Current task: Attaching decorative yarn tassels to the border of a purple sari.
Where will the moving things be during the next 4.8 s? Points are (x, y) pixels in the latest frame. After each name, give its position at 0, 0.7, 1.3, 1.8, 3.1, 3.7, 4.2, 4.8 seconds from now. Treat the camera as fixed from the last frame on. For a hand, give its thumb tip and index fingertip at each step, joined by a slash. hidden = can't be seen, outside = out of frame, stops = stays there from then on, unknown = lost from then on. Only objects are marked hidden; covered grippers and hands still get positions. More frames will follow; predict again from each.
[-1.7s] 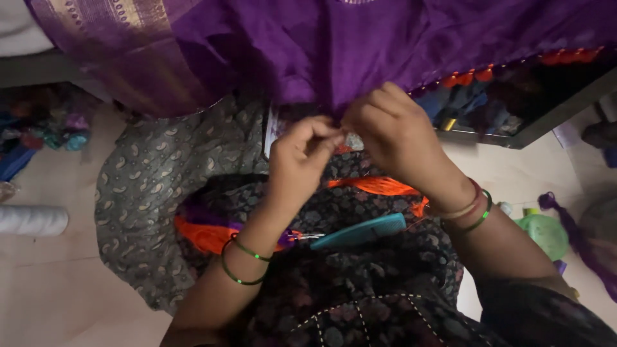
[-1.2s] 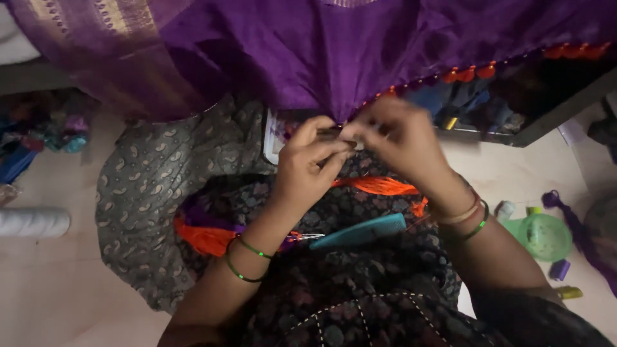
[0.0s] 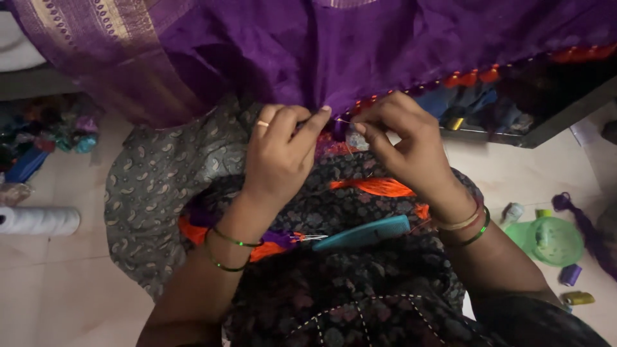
purple sari with gold border: (304, 53) (321, 34) (319, 38) (321, 17) (271, 21) (281, 42) (272, 54) (294, 58)
left hand: (312, 125)/(327, 107) (329, 126)/(327, 129) (320, 107)/(314, 114) (344, 120)/(344, 114) (349, 141)/(350, 135) (331, 113)/(330, 117) (343, 143)/(342, 142) (335, 105)/(329, 105)
right hand: (360, 128)/(359, 120) (356, 131)/(353, 124) (374, 137)/(351, 126) (363, 131)/(359, 120) (369, 149)/(364, 131) (382, 121)/(394, 123) (358, 165)/(357, 160) (457, 306)/(444, 284)

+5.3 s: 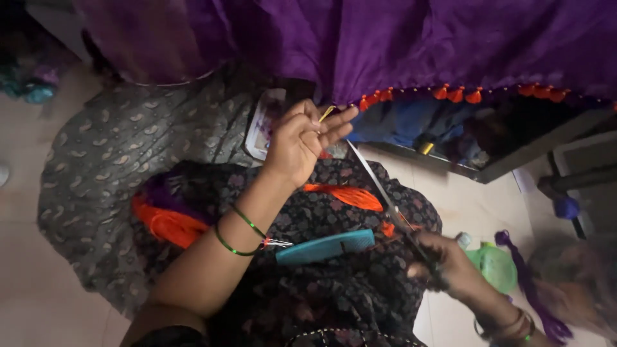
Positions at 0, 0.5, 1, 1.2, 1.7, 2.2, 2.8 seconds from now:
purple sari with gold border: (333, 43) (332, 16) (339, 21) (340, 25) (339, 33) (332, 43) (332, 43)
black-handled scissors: (395, 214) (391, 182) (448, 160) (426, 147) (402, 133) (400, 140) (357, 270)
left hand: (315, 121)/(312, 124) (311, 108)/(306, 112) (341, 107)/(342, 110) (339, 114)/(343, 116) (331, 120)/(337, 124) (323, 117)/(329, 119) (317, 135)/(327, 137)
right hand: (405, 277)/(412, 268) (404, 235)/(410, 226) (453, 216)/(464, 174) (442, 203)/(459, 173) (415, 185)/(428, 143) (417, 186)/(431, 164) (386, 243)/(374, 235)

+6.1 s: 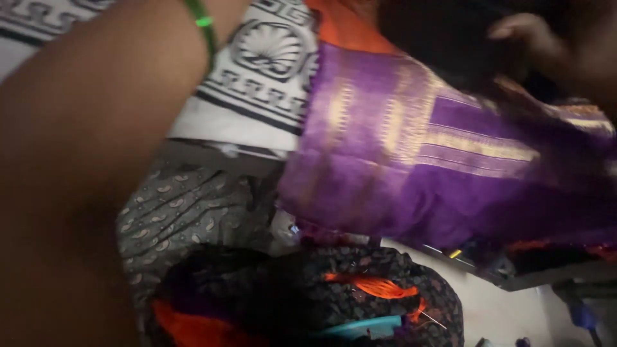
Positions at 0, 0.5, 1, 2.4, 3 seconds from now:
purple sari with gold border: (453, 169) (445, 168) (433, 166) (474, 227) (524, 207)

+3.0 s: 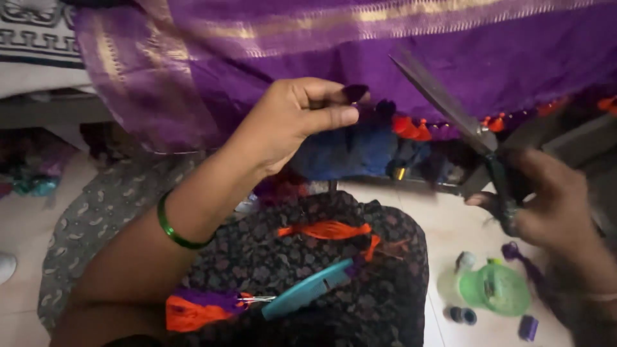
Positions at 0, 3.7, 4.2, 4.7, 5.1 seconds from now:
purple sari with gold border: (337, 63) (324, 65) (325, 68) (318, 76) (315, 88)
black-handled scissors: (482, 138) hidden hidden (471, 229) (371, 312)
left hand: (352, 119)/(356, 108) (335, 109)/(341, 103) (336, 113)/(342, 108) (339, 127)/(345, 101) (350, 185)/(353, 181)

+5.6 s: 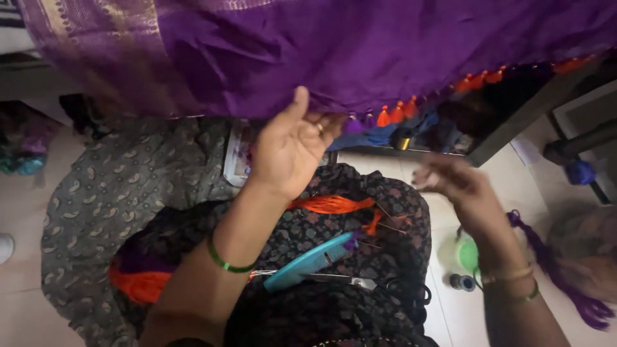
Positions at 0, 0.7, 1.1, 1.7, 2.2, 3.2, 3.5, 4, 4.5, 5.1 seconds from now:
orange yarn strand on needle: (331, 204) (331, 204) (331, 204) (322, 204) (181, 242) (162, 269) (185, 270) (180, 273) (177, 259) (38, 305)
short orange yarn tuft on needle: (373, 223) (373, 223) (373, 223) (373, 223) (373, 223) (373, 223) (373, 223) (382, 228) (364, 217) (249, 238)
left hand: (299, 94)/(327, 91) (271, 156)/(290, 146) (239, 200)/(253, 196) (158, 222)/(170, 217) (253, 229)/(248, 231) (259, 268)/(263, 261) (270, 274)/(270, 274) (258, 266)/(257, 261) (192, 235)/(193, 230) (36, 271)/(17, 264)
right hand: (421, 189)/(415, 170) (385, 147)/(380, 152) (396, 213)/(400, 211) (410, 190)/(409, 184) (269, 207)/(266, 201) (375, 168)/(386, 153) (402, 190)/(404, 181) (402, 234)/(403, 235) (386, 222)/(389, 225) (273, 272)/(265, 266)

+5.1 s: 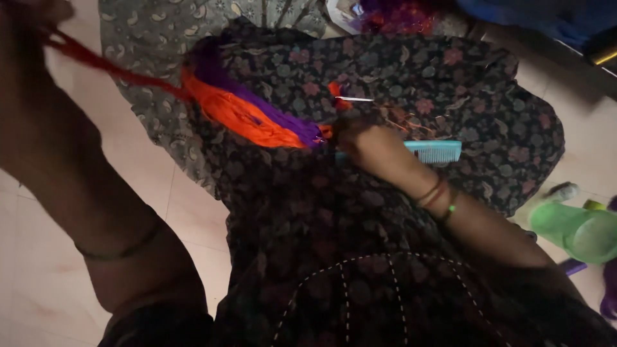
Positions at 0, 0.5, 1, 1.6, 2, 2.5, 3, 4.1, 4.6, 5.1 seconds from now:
teal comb: (422, 152) (422, 152) (422, 152) (422, 152) (422, 152) (422, 152) (422, 152) (440, 185) (487, 182) (582, 200)
orange yarn strand on needle: (111, 67) (250, 93) (280, 88) (280, 88) (280, 88) (280, 88) (280, 88) (280, 88) hidden hidden
long purple yarn strand: (255, 101) (255, 101) (240, 61) (253, 56) (287, 68) (262, 59) (205, 69) (256, 59) (450, 86) outside
left hand: (104, 18)/outside (330, 90)/(334, 77) (337, 133)/(339, 131) (326, 80)/(323, 74) (285, 68)/(290, 55) (244, 24)/(258, 12) (171, 50)/(171, 57) (229, 41)/(234, 31) (442, 14)/(427, 15) outside
right hand: (350, 145)/(343, 135) (360, 146)/(351, 139) (360, 139)/(363, 133) (524, 132)/(522, 118) (472, 99)/(479, 89) (577, 127)/(601, 115) (532, 44)/(537, 35) (489, 211)/(481, 194) (522, 235)/(526, 228) (539, 241)/(556, 233)

